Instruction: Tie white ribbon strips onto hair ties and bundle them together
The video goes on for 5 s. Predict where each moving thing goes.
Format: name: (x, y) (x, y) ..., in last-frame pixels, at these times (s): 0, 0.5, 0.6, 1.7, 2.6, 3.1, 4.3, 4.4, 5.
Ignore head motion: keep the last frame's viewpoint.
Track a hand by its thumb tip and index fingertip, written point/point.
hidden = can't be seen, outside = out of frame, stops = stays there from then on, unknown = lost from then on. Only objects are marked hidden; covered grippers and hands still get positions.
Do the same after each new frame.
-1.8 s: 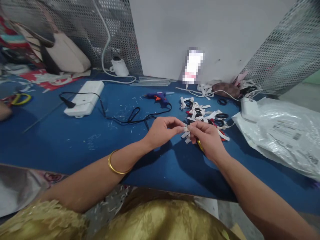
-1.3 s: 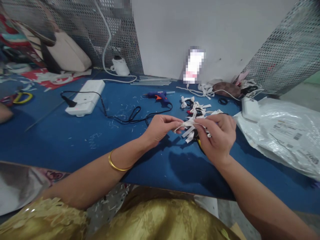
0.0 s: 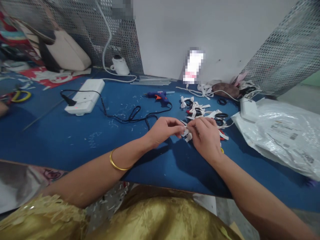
white ribbon strip: (186, 129) (193, 126) (199, 123) (186, 126) (203, 107) (156, 146) (184, 128) stops
left hand: (188, 129)/(187, 131) (186, 133)/(182, 136) (186, 132)/(183, 135) (192, 130)/(195, 121) (175, 109)/(175, 116) (169, 101)/(169, 103) (187, 130)/(188, 132) (186, 132)/(187, 132) (186, 132)/(188, 130)
right hand: (191, 126)/(189, 129) (212, 116)/(208, 118) (217, 113)/(213, 115) (194, 127)/(195, 132) (236, 105)/(239, 110) (205, 142)/(198, 142) (190, 127)/(188, 126) (189, 130)/(185, 129) (189, 127)/(186, 128)

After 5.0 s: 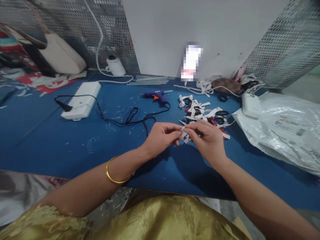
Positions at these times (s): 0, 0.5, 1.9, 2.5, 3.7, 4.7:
white ribbon strip: (183, 131) (182, 133) (171, 146) (166, 148) (169, 150) (164, 150)
left hand: (184, 134)/(187, 132) (184, 134)/(187, 136) (183, 131)/(182, 135) (180, 124)/(180, 129) (182, 128)/(182, 132) (179, 123)/(180, 127)
right hand: (188, 129)/(184, 130) (187, 132)/(183, 133) (184, 134)/(183, 134) (192, 129)/(191, 125) (185, 133)/(184, 136) (187, 134)/(187, 138)

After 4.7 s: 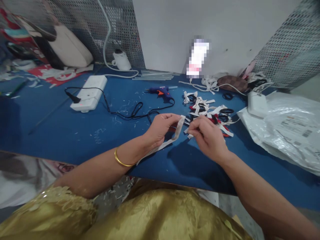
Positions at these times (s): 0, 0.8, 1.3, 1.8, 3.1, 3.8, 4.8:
white ribbon strip: (167, 143) (171, 146) (185, 136) (154, 161) (165, 157) (166, 157) (167, 109)
left hand: (183, 117)/(184, 122) (185, 119)/(184, 123) (192, 126)/(189, 131) (191, 126)/(187, 133) (190, 129)/(189, 133) (189, 129)/(188, 134) (169, 109)/(168, 114)

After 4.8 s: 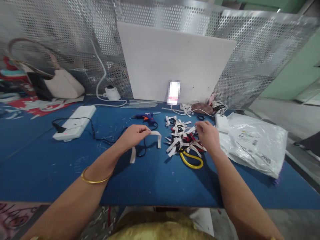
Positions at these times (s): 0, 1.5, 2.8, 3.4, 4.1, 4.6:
white ribbon strip: (149, 133) (130, 142) stops
black hair tie: hidden hidden hidden (198, 132) (192, 123) (170, 136)
left hand: (151, 132)/(151, 137) (172, 136)/(173, 135) (166, 131)/(168, 136) (166, 130)/(168, 135) (168, 133)/(170, 136) (174, 137)/(174, 136)
right hand: (197, 129)/(194, 128) (190, 133)/(189, 133) (202, 125)/(201, 124) (204, 133)/(201, 134) (199, 128)/(197, 127) (175, 146)/(171, 143)

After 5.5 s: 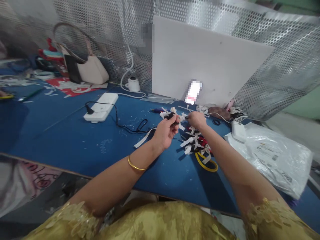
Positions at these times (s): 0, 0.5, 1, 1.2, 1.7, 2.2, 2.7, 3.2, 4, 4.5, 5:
bunch of hair ties with ribbon bows: (172, 117) (177, 121) (181, 125) (183, 125) (175, 119) (178, 121) (179, 123) (181, 125) (176, 122) (178, 124) (177, 120)
dark hair tie with white bow: (189, 118) (196, 118) (186, 123) hidden hidden hidden hidden hidden hidden hidden hidden
dark hair tie with white bow: hidden hidden hidden hidden (197, 128) (201, 123) (188, 125) (187, 127) hidden hidden hidden
hair tie with red bow: hidden hidden hidden hidden hidden hidden hidden hidden (197, 126) (188, 121) (185, 119)
left hand: (178, 115)/(178, 117) (188, 125)/(188, 123) (191, 130)/(188, 129) (193, 131)/(191, 130) (183, 120)/(182, 118) (185, 124)/(186, 123) (190, 129)/(187, 128) (192, 130)/(190, 129) (184, 123)/(183, 124) (189, 129)/(185, 128) (185, 121)/(182, 122)
right hand: (189, 119)/(189, 120) (197, 122)/(197, 120) (188, 133)/(186, 126) (188, 133)/(187, 127) (205, 127)/(203, 127) (202, 125)/(200, 125) (190, 131)/(188, 127) (188, 133)/(187, 125) (203, 129)/(200, 128) (189, 132)/(186, 127) (212, 123)/(210, 120)

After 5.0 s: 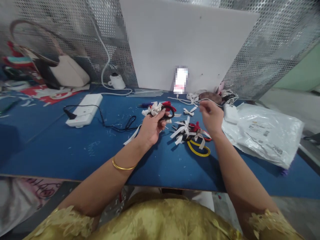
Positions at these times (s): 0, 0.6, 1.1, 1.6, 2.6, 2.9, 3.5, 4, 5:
bunch of hair ties with ribbon bows: (161, 111) (163, 114) (161, 112) (161, 113) (165, 115) (165, 116) (161, 112) (163, 112) (167, 115)
dark hair tie with red bow: (195, 128) (195, 128) (195, 128) (196, 118) (176, 115) (176, 114) (174, 111) (175, 112) (176, 118)
red hair tie with white bow: hidden hidden hidden hidden hidden hidden (188, 122) (192, 119) (180, 115)
left hand: (168, 111)/(167, 112) (169, 113)/(168, 114) (168, 112)/(167, 113) (169, 113)/(168, 114) (170, 115)/(170, 114) (173, 117)/(172, 116) (168, 113)/(167, 111) (169, 114)/(168, 112) (176, 120)/(174, 118)
right hand: (200, 109)/(197, 106) (193, 117)/(189, 117) (203, 117)/(201, 117) (196, 121)/(196, 122) (180, 120)/(176, 116) (179, 124)/(170, 119) (192, 119)/(190, 119) (193, 113)/(188, 111) (185, 115)/(185, 115)

